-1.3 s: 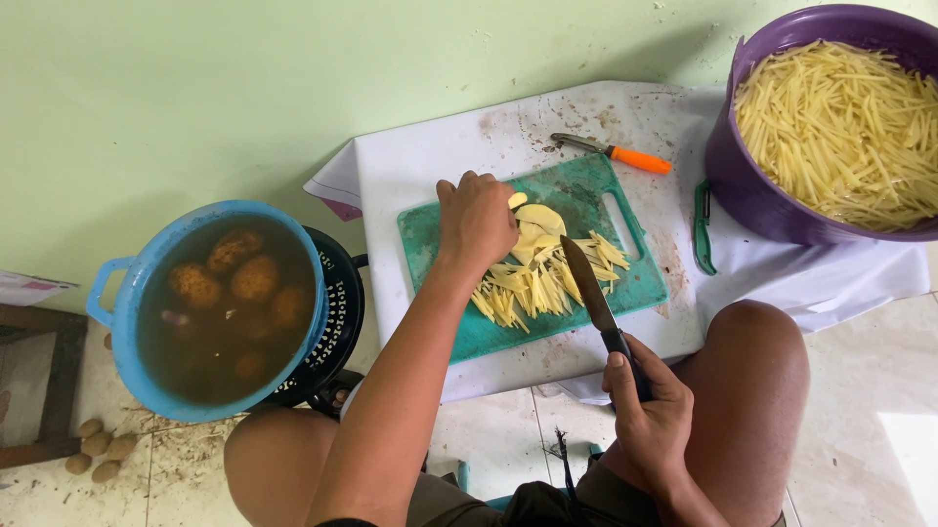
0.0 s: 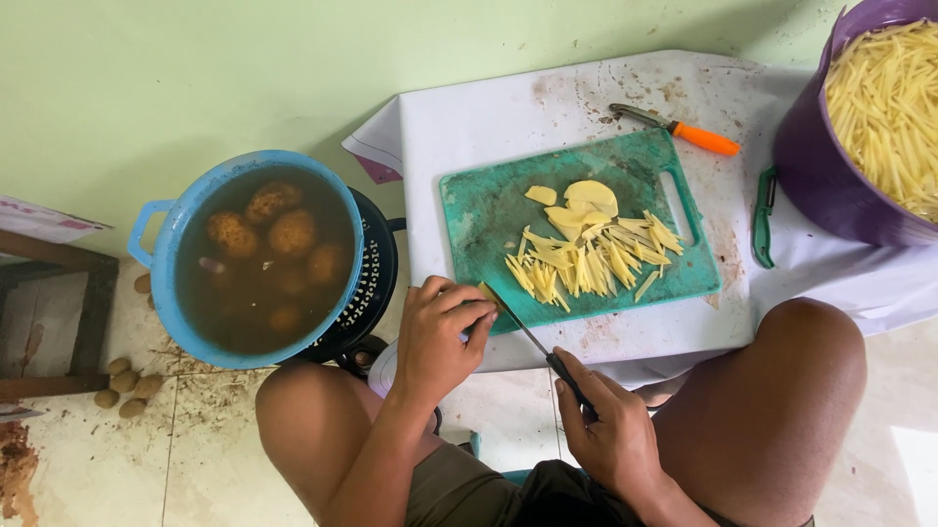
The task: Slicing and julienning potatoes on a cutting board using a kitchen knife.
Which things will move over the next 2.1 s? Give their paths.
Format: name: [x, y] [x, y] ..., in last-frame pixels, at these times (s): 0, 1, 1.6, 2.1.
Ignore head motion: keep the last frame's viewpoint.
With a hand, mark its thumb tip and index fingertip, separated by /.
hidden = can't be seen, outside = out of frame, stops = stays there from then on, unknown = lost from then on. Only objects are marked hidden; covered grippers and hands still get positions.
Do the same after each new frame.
black-handled kitchen knife: [544, 353] [535, 349] stops
left hand: [491, 310]/[495, 310] [468, 312]/[485, 301] stops
right hand: [562, 389]/[559, 351] [549, 383]/[545, 345] stops

